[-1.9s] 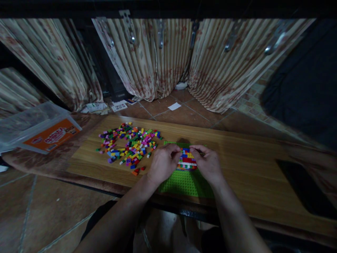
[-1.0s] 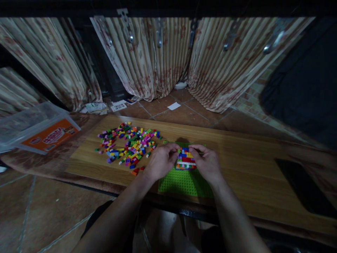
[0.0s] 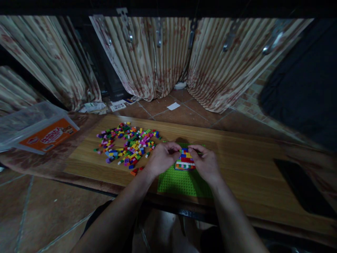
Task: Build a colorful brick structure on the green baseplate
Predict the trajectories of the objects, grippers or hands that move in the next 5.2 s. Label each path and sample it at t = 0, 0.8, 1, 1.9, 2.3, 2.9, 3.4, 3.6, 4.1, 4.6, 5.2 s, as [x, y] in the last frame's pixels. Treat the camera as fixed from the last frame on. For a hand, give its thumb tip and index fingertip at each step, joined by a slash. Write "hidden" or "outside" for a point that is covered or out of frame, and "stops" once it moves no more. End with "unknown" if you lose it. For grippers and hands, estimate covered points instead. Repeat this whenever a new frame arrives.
left hand: [181, 154]/[183, 153] [182, 150]/[181, 149] [183, 150]/[181, 149] [133, 145]/[135, 145] [126, 160]/[134, 156] [135, 158]/[136, 154] [139, 156]/[141, 152] [146, 148]/[147, 146] [179, 148]/[178, 150] [182, 147]/[180, 151] [173, 147]/[174, 149]
right hand: [189, 149]/[186, 148] [189, 149]/[186, 148] [189, 149]/[185, 148] [191, 149]/[190, 149] [190, 150]/[190, 150] [190, 150]/[189, 150] [189, 150]/[187, 150] [192, 146]/[189, 145] [178, 152]/[177, 150] [181, 152]/[182, 153] [182, 149]/[182, 150]

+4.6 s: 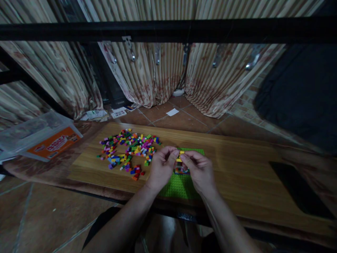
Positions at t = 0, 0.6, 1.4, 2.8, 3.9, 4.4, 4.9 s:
left hand: [181, 151]/[179, 156] [172, 152]/[173, 154] [184, 156]/[180, 161] [176, 157]/[179, 156] [178, 155]/[178, 160] [179, 156]/[178, 156] [167, 152]/[169, 157]
right hand: [180, 156]/[180, 157] [180, 153]/[181, 155] [181, 154]/[181, 157] [183, 158]/[182, 156] [194, 153]/[192, 150] [191, 156]/[187, 152] [193, 154]/[193, 151]

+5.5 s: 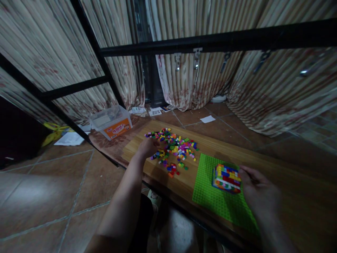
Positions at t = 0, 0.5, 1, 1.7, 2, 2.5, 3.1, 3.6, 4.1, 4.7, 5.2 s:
handful of small mixed-color bricks: hidden hidden hidden [218, 157] [222, 164] [223, 164] [223, 169] [224, 168] [219, 166] [219, 163] [214, 160]
left hand: [156, 149]/[160, 147] [164, 156]/[165, 154] [167, 153]/[168, 150] [223, 161]/[217, 161] [226, 156]/[221, 166] [228, 156]/[223, 165] [231, 161]/[228, 169] [231, 161]/[227, 168] [229, 167]/[227, 170] [229, 164]/[225, 168] [219, 156]/[214, 162]
right hand: [240, 170]/[240, 167] [238, 170]/[237, 169] [238, 170]/[235, 167] [222, 169]/[222, 160] [220, 171]/[221, 159] [231, 167]/[226, 160] [229, 171]/[225, 163] [229, 172]/[229, 160] [230, 173]/[226, 164] [230, 177]/[229, 163] [234, 175]/[227, 176]

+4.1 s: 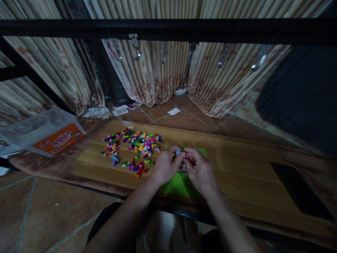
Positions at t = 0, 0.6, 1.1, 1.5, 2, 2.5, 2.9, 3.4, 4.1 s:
left hand: [184, 154]/[184, 157] [183, 151]/[182, 155] [176, 146]/[174, 152] [178, 149]/[177, 158] [181, 152]/[178, 161] [182, 151]/[180, 159] [186, 154]/[184, 160] [180, 151]/[177, 158] [180, 151]/[178, 159]
right hand: [186, 159]/[183, 152] [186, 162]/[184, 150] [189, 160]/[184, 162] [187, 161]/[184, 164] [187, 159]/[183, 163] [186, 159]/[184, 154] [186, 159]/[181, 155] [195, 160]/[192, 158] [192, 160]/[189, 162]

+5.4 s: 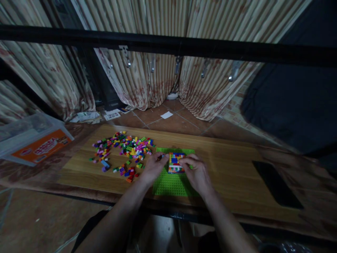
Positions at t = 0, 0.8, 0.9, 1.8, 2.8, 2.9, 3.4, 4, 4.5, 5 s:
handful of small mixed-color bricks: hidden hidden hidden hidden hidden hidden [162, 160] [168, 161] [174, 158] [173, 156]
small light blue brick: hidden [176, 159] [176, 160] [184, 162] [184, 163] [184, 163] [184, 163] hidden hidden hidden
left hand: [170, 154]/[169, 161] [176, 154]/[175, 162] [178, 156]/[176, 163] [170, 154]/[169, 158] [170, 153]/[170, 160] [170, 153]/[171, 160] [159, 143]/[172, 150] [169, 150]/[174, 150] [178, 161]/[177, 158] [177, 160]/[175, 159]
right hand: [181, 162]/[176, 164] [176, 163]/[174, 156] [178, 162]/[174, 158] [185, 164]/[183, 161] [184, 160]/[184, 162] [183, 161]/[184, 161] [187, 157]/[186, 158] [174, 163]/[171, 160] [179, 157]/[178, 157] [177, 159]/[175, 158]

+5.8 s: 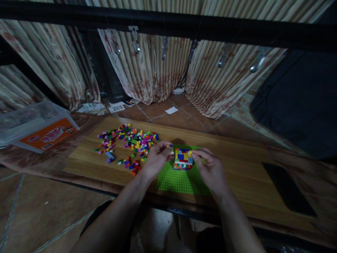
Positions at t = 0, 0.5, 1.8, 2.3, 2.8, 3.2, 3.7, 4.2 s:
handful of small mixed-color bricks: [171, 150] hidden [172, 156] [178, 151] [180, 151] [179, 149] [170, 147] [170, 148]
left hand: [174, 148]/[173, 147] [177, 153]/[175, 158] [175, 153]/[177, 152] [182, 154]/[180, 148] [185, 155]/[182, 149] [182, 154]/[181, 148] [175, 149]/[172, 146] [175, 150]/[172, 147]
right hand: [193, 155]/[188, 154] [188, 162]/[186, 163] [189, 159]/[186, 159] [182, 157]/[180, 158] [184, 157]/[182, 159] [189, 156]/[186, 158] [184, 161]/[182, 162] [184, 160]/[181, 163]

